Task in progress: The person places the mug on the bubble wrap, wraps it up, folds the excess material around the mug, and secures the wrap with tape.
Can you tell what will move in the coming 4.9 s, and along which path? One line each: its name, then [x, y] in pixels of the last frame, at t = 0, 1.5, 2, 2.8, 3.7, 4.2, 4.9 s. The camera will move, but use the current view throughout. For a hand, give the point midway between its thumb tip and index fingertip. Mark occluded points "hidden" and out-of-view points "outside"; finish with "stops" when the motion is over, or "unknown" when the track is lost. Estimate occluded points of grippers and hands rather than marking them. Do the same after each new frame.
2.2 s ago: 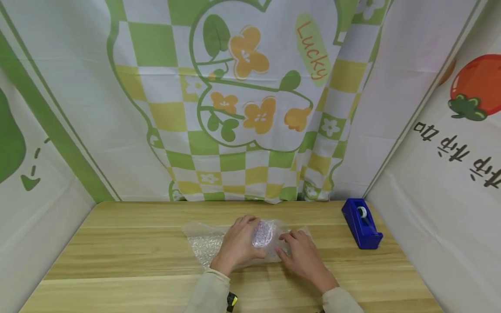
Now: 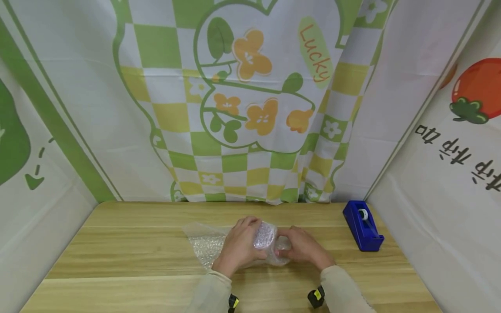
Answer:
left hand: [256, 234] [256, 235] [256, 234] [255, 234] [236, 239] [227, 249] [226, 248]
right hand: [267, 243] [274, 230] [271, 227] [262, 227] [261, 230] stops

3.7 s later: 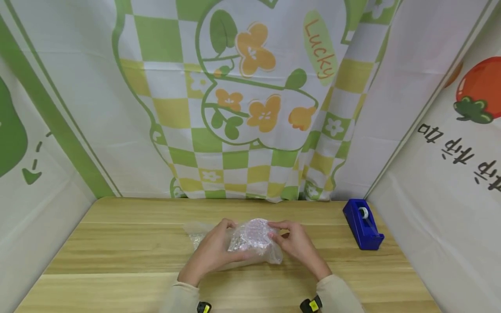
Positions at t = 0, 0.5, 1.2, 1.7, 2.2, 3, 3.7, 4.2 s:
left hand: [237, 237] [227, 247] [226, 246] [219, 246] [221, 243] [218, 237] [215, 219] [230, 221]

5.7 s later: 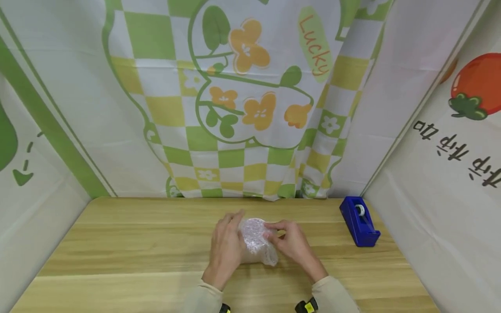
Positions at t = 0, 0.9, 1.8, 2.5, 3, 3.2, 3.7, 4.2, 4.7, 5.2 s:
left hand: [235, 218] [250, 232] [245, 231] [242, 230] stops
right hand: [258, 228] [256, 233] [251, 230] [249, 231] [251, 229] [263, 225] [339, 218] [360, 226] stops

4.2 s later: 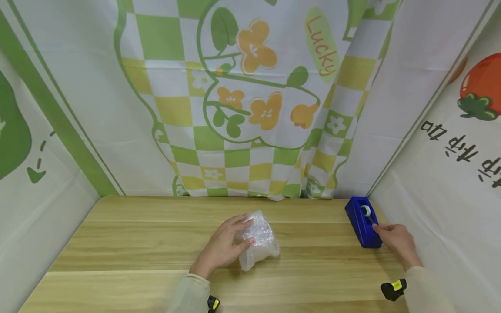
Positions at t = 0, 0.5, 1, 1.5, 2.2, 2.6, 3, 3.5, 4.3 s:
strip of clear tape: [373, 222] [372, 223] [376, 224] [379, 233] [385, 242] [384, 241] [383, 236] [381, 239] [381, 240]
right hand: [366, 227] [365, 227] [369, 227] [375, 235] [378, 244] [373, 244] [372, 238] [368, 235] [368, 236]

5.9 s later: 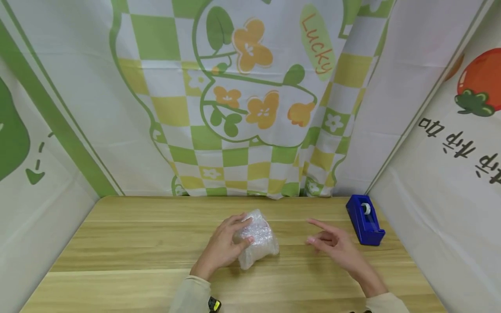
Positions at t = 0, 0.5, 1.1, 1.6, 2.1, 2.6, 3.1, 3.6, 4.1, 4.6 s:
strip of clear tape: [308, 230] [291, 227] [270, 226] [258, 229] [256, 229] [256, 227] [256, 226] hidden hidden hidden
right hand: [301, 228] [282, 226] [264, 226] [251, 228] [248, 228] [250, 224] [250, 223] [249, 219] [252, 218] unknown

